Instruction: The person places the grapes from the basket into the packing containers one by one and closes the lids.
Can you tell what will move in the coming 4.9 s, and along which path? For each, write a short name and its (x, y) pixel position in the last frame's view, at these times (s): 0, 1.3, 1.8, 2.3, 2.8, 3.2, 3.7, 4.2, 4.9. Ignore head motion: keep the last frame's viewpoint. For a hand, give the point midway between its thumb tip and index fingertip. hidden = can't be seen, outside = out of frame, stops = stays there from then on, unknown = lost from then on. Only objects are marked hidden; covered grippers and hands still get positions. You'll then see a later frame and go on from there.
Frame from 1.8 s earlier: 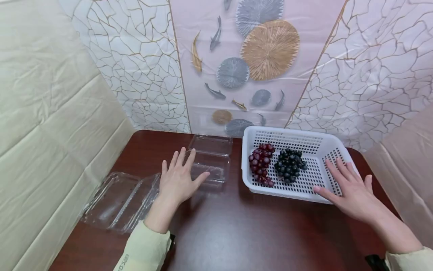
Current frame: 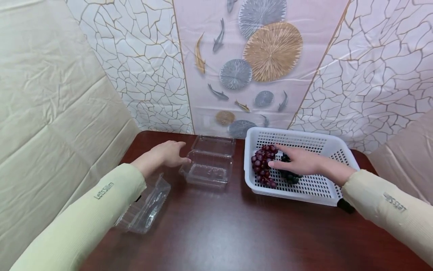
left hand: (192, 151) (188, 161) (190, 165) (191, 167) stops
right hand: (276, 152) (277, 148) (273, 149) (270, 151) (266, 153) (263, 152) (261, 151) (261, 153) (266, 153)

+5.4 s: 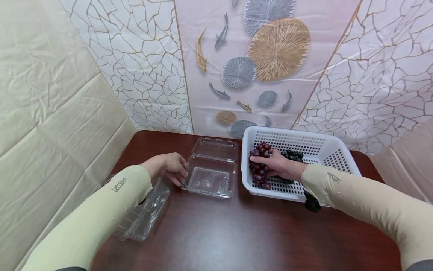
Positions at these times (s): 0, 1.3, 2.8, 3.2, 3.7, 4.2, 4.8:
bunch of red grapes: (261, 165) (266, 153) (213, 164) (212, 167) (208, 170) (206, 172) (207, 175)
right hand: (264, 155) (266, 144) (214, 157) (212, 160) (207, 163) (208, 168) (209, 157)

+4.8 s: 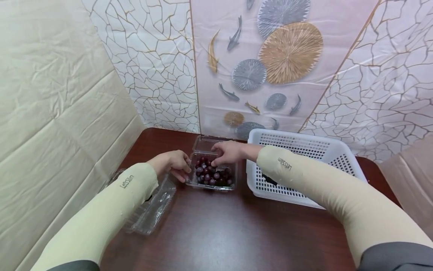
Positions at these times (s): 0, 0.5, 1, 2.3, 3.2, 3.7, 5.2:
left hand: (195, 169) (196, 168) (196, 166) (201, 148) (203, 149) (206, 144) (195, 133)
right hand: (217, 156) (219, 162) (226, 191) (235, 208) stops

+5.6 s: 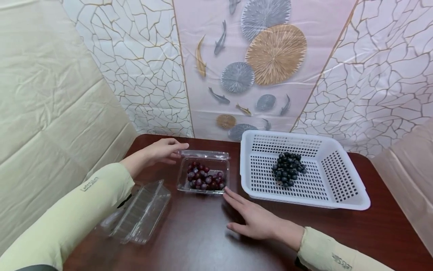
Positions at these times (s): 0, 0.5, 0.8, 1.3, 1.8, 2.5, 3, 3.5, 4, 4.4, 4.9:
left hand: (191, 147) (190, 159) (191, 164) (191, 168) (191, 171) (185, 161) (195, 176) (200, 196) (190, 188) (188, 184) (188, 185)
right hand: (229, 208) (233, 203) (232, 199) (229, 192) stops

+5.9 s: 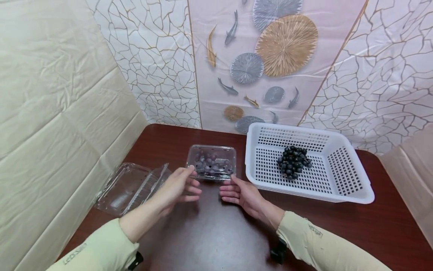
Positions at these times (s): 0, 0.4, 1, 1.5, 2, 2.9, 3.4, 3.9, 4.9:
clear plastic clamshell container: (134, 190) (134, 190) (134, 190) (137, 191) (146, 184) (151, 178) (153, 179) stops
left hand: (200, 170) (183, 158) (169, 173) (176, 181) (179, 189) (171, 206) (171, 209) (172, 209) (138, 174)
right hand: (231, 179) (230, 184) (228, 188) (229, 188) (224, 182) (202, 194) (185, 200) (182, 205) (179, 205)

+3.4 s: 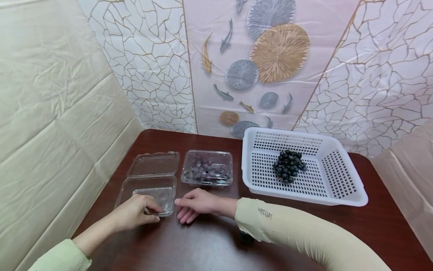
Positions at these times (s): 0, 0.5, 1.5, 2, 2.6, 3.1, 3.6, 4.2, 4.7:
left hand: (168, 215) (169, 216) (133, 181) (133, 188) (134, 186) (136, 185) stops
right hand: (182, 206) (179, 211) (176, 211) (176, 210) (190, 194) (241, 152) (281, 145) (296, 155) (300, 156)

